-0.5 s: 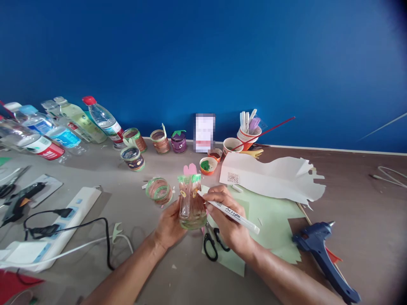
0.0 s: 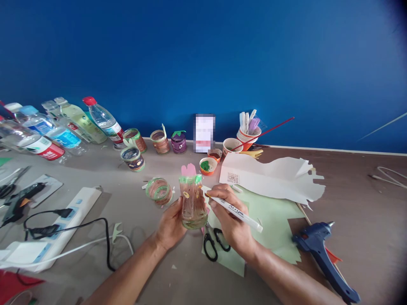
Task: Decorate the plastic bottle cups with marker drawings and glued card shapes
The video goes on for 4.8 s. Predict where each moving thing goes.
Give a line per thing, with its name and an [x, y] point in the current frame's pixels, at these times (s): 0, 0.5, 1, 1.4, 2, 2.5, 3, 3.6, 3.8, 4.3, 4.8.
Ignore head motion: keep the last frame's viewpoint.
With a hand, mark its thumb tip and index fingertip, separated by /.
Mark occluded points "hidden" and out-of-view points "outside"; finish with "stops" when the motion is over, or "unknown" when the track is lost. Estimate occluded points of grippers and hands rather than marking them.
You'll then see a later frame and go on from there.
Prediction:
white acrylic marker: [234, 211] [226, 215] [222, 215] [221, 215] [224, 211] [224, 213] [221, 217] [224, 211] [225, 210] [230, 218] [222, 227]
left hand: [185, 196]/[194, 195] [185, 195]/[193, 191] [188, 197]/[193, 189] [189, 199]/[193, 186] [189, 199]/[193, 186] [188, 200]/[193, 188] [189, 199]/[193, 186] [188, 199]/[194, 188] [188, 198]/[194, 190] [182, 191]/[194, 188] [182, 191]/[197, 190]
right hand: [213, 201]/[206, 199] [209, 206]/[200, 201] [206, 206]/[197, 200] [205, 205]/[196, 201] [208, 202]/[200, 198] [207, 203]/[199, 199] [206, 206]/[196, 201] [209, 202]/[200, 198] [209, 201]/[200, 198] [210, 205]/[202, 202] [204, 219]/[195, 213]

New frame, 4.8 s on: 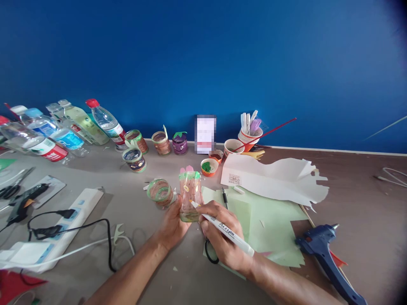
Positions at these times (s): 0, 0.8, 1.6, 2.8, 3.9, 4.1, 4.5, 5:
white acrylic marker: [224, 230] [220, 223] [225, 218] [234, 216] [224, 220] [225, 219] [228, 215] [230, 210]
right hand: [206, 221]/[196, 215] [204, 214]/[195, 210] [208, 209]/[199, 208] [214, 206]/[204, 207] [206, 210]/[197, 210] [208, 211]/[199, 210] [209, 206]/[201, 208] [211, 203]/[204, 205]

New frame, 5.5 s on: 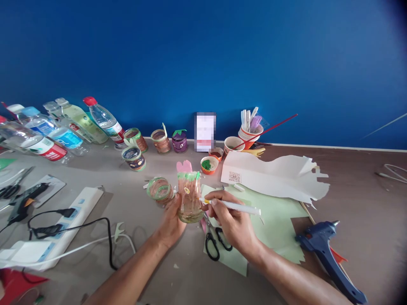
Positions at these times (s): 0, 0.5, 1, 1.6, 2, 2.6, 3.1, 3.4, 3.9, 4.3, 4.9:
clear bottle cup with pink card ears: [189, 197] [190, 198] [189, 195] [194, 201] [196, 202] [194, 205] [197, 192] [179, 158] [128, 128] [112, 117] [116, 125]
white acrylic marker: [231, 205] [231, 205] [245, 202] [242, 189] [242, 190] [220, 181] [208, 172] [193, 138] [128, 99] [111, 103] [112, 111]
left hand: [183, 191]/[194, 189] [183, 192]/[195, 190] [180, 190]/[192, 189] [184, 195]/[197, 189] [187, 196]/[199, 193] [187, 198]/[201, 194] [177, 192]/[198, 188] [177, 192]/[197, 190] [175, 198]/[199, 195] [173, 199]/[202, 197] [178, 199]/[204, 197]
right hand: [212, 200]/[205, 202] [213, 199]/[206, 201] [225, 190]/[219, 186] [229, 181]/[228, 173] [227, 181]/[225, 175] [209, 180]/[199, 170] [199, 170]/[189, 170] [187, 141]/[176, 137] [130, 112]/[121, 109] [108, 108]/[106, 106] [112, 114]/[107, 113]

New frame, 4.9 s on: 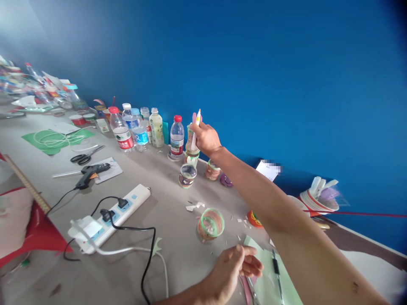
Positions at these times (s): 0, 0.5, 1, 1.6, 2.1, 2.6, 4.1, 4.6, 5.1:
clear bottle cup with pink card ears: [192, 141] [189, 154] [187, 156] [199, 151] [205, 178] [199, 178] stops
white acrylic marker: [196, 130] [197, 141] [195, 144] [209, 137] [215, 171] [205, 176] [204, 170] [230, 160] [217, 169]
left hand: [238, 245]/[257, 254] [239, 245]/[258, 254] [238, 244]/[258, 254] [240, 245]/[258, 254] [241, 245]/[258, 255] [243, 245]/[259, 256] [243, 247]/[261, 258] [254, 257]/[262, 262] [258, 261]/[263, 262]
right hand: [195, 133]/[190, 130] [193, 147]/[190, 144] [191, 150]/[188, 147] [206, 145]/[200, 140] [211, 171]/[206, 168] [205, 176]/[198, 172] [205, 176]/[196, 168] [226, 165]/[220, 155] [214, 173]/[211, 167]

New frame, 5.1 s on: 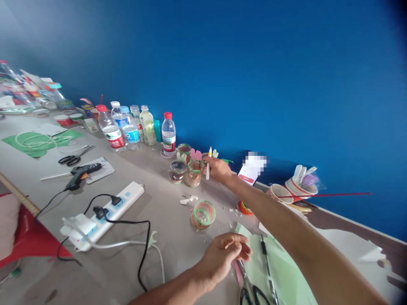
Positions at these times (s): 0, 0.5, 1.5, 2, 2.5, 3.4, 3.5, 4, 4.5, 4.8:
white acrylic marker: [209, 164] [224, 155] [309, 259] [345, 260] [339, 291] [317, 284] [316, 283] [310, 283] stops
brown-painted bottle cup with pale green card ears: [207, 164] [215, 160] [308, 282] [293, 267] [289, 257] [282, 251] [282, 251] [279, 249] stops
left hand: [245, 242]/[250, 244] [248, 245]/[250, 244] [233, 232]/[257, 244] [242, 242]/[252, 235] [246, 245]/[251, 231] [247, 245]/[249, 230] stops
right hand: [206, 167]/[202, 162] [222, 157]/[215, 152] [282, 244]/[280, 240] [323, 246]/[315, 225] [315, 267]/[290, 252] [293, 261]/[273, 250] [293, 261]/[273, 250] [287, 261]/[269, 249] stops

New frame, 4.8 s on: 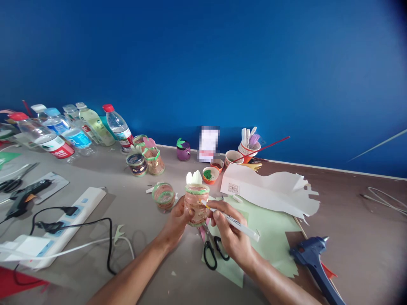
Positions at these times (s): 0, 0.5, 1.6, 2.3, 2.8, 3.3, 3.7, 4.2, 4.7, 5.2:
white acrylic marker: [231, 220] [231, 220] [231, 222] [228, 228] [230, 226] [227, 227] [224, 230] [225, 232] [226, 229] [226, 228]
right hand: [216, 211]/[206, 208] [215, 210]/[205, 207] [215, 212]/[205, 207] [210, 217]/[201, 211] [215, 213]/[206, 208] [213, 215]/[202, 211] stops

